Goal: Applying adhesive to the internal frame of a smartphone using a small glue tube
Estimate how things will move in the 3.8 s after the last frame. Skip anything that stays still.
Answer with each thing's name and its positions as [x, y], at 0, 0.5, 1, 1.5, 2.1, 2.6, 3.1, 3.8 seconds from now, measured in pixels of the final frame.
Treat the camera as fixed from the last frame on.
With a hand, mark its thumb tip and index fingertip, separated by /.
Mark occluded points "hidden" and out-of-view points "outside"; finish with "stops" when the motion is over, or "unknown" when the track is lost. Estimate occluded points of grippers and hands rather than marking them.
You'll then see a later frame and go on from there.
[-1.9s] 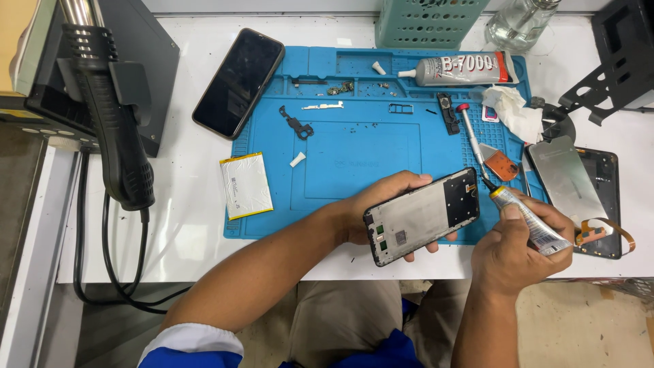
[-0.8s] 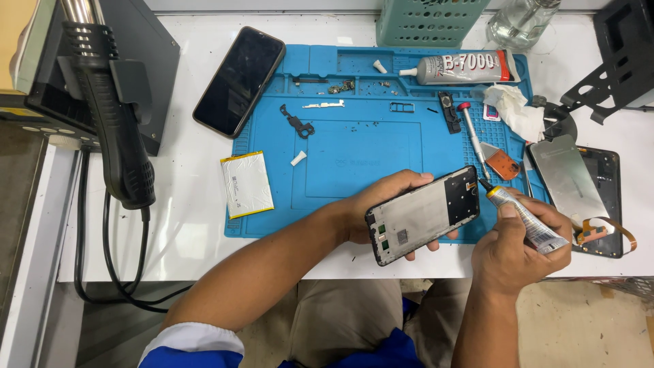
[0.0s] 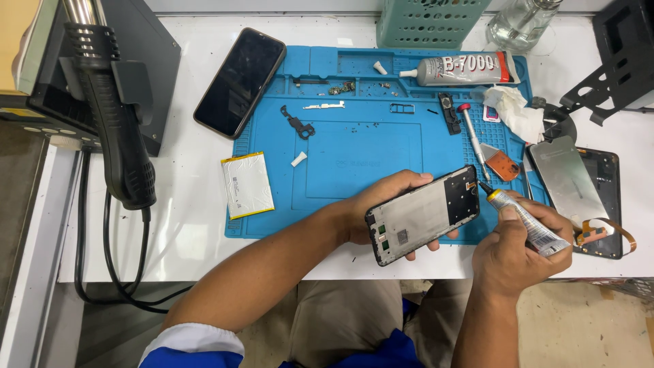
smartphone internal frame, silver and black: [422, 216] [423, 214] [424, 196] [430, 192] [440, 202] [439, 219] stops
small silver and yellow glue tube: [525, 220] [534, 221] [530, 211] [501, 211] [515, 211] [513, 203] [517, 189] [516, 187]
left hand: [430, 178]/[465, 209] [430, 177]/[464, 208] [406, 171]/[453, 166] [400, 186]/[447, 144] [389, 180]/[442, 149] [411, 175]/[446, 190] [415, 174]/[460, 199] [416, 170]/[436, 193]
right hand: [508, 212]/[527, 213] [522, 214]/[535, 211] [514, 220]/[536, 207] [481, 212]/[501, 197] [490, 210]/[517, 199] [488, 208]/[512, 192] [485, 197]/[510, 178] [486, 196]/[511, 177]

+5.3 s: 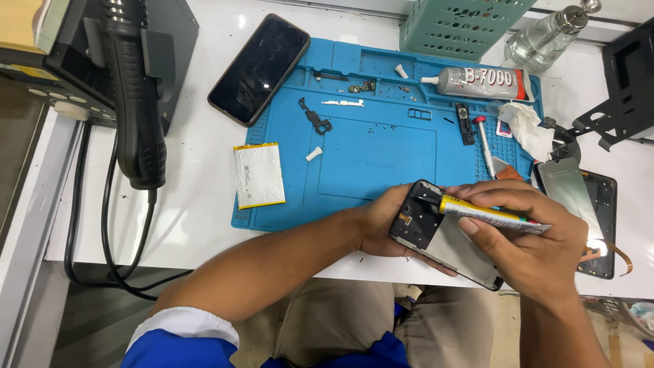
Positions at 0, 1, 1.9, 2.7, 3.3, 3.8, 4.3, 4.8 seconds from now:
right hand: [461, 218]/[472, 204] [454, 217]/[462, 202] [458, 211]/[468, 197] [456, 211]/[467, 199] [454, 212]/[465, 202] [459, 207]/[469, 194] stops

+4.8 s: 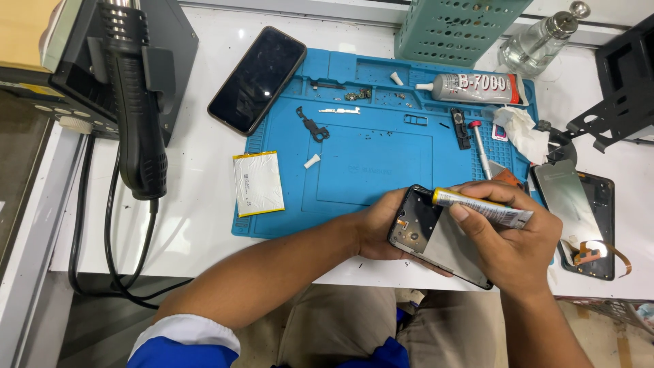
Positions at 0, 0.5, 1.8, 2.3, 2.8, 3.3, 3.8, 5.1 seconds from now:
small silver and yellow glue tube: [477, 206] [483, 210] [478, 208] [474, 210] [480, 207] [481, 209] [484, 211] [494, 214]
left hand: [434, 193]/[466, 209] [434, 194]/[466, 211] [436, 192]/[468, 209] [434, 194]/[464, 212] [437, 194]/[466, 218] [436, 191]/[467, 208] [437, 187]/[465, 209] [436, 179]/[466, 210]
right hand: [457, 207]/[466, 194] [459, 209]/[470, 199] [456, 203]/[465, 195] [453, 207]/[463, 198] [459, 203]/[468, 194] [460, 202]/[468, 195] [463, 204]/[471, 196] [475, 206]/[481, 201]

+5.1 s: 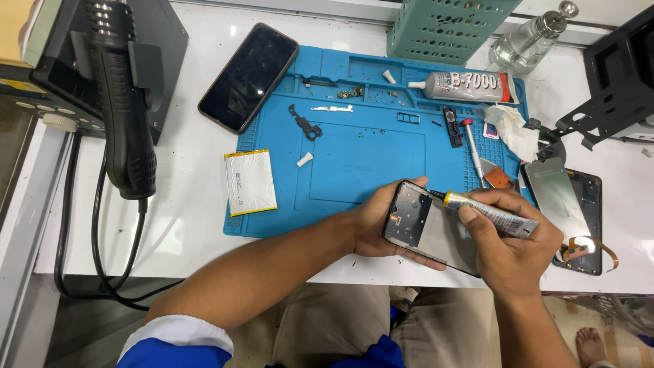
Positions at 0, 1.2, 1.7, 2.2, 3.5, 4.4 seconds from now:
small silver and yellow glue tube: [486, 213] [498, 218] [499, 219] [507, 222] stops
right hand: [468, 205]/[474, 200] [479, 211]/[484, 206] [481, 212]/[485, 208] [489, 213]/[492, 210] stops

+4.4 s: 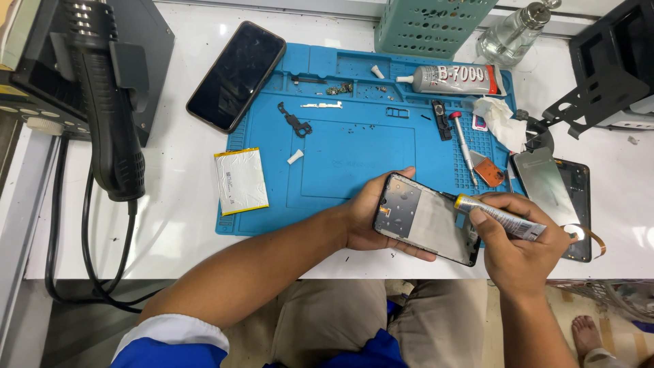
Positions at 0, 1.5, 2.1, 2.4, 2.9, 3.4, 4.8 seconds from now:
smartphone internal frame, silver and black: [428, 219] [423, 191] [424, 196] [422, 197] [431, 193] [430, 197] [432, 205]
small silver and yellow glue tube: [497, 216] [501, 207] [474, 201] [472, 203] [468, 202] [470, 204] [481, 212]
left hand: [415, 168]/[451, 206] [398, 166]/[442, 173] [398, 168]/[439, 184] [398, 171]/[438, 187] [416, 164]/[438, 183] [412, 171]/[437, 188] [419, 179]/[456, 176]
right hand: [478, 208]/[483, 204] [483, 203]/[502, 197] [455, 200]/[471, 191] [453, 203]/[468, 192] [450, 200]/[464, 194] [452, 200]/[466, 196] [464, 205]/[478, 204]

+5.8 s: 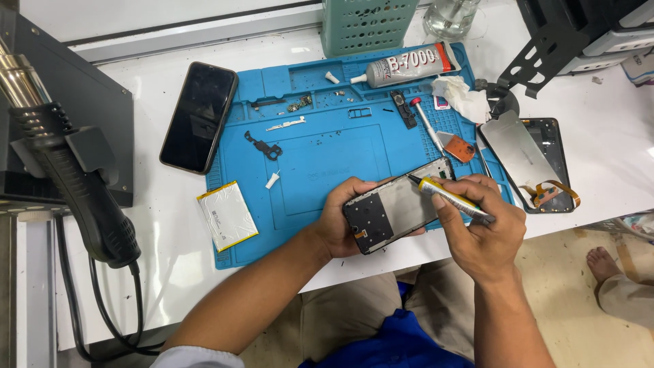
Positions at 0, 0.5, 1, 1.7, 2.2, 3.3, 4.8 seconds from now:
small silver and yellow glue tube: [453, 199] [452, 200] [456, 199] [458, 199] [461, 199] [465, 198] [473, 196]
right hand: [438, 194]/[449, 191] [439, 194]/[450, 191] [440, 193]/[452, 190] [442, 193]/[454, 190] [445, 191]/[458, 189] [451, 191]/[463, 187] [462, 189]/[473, 185]

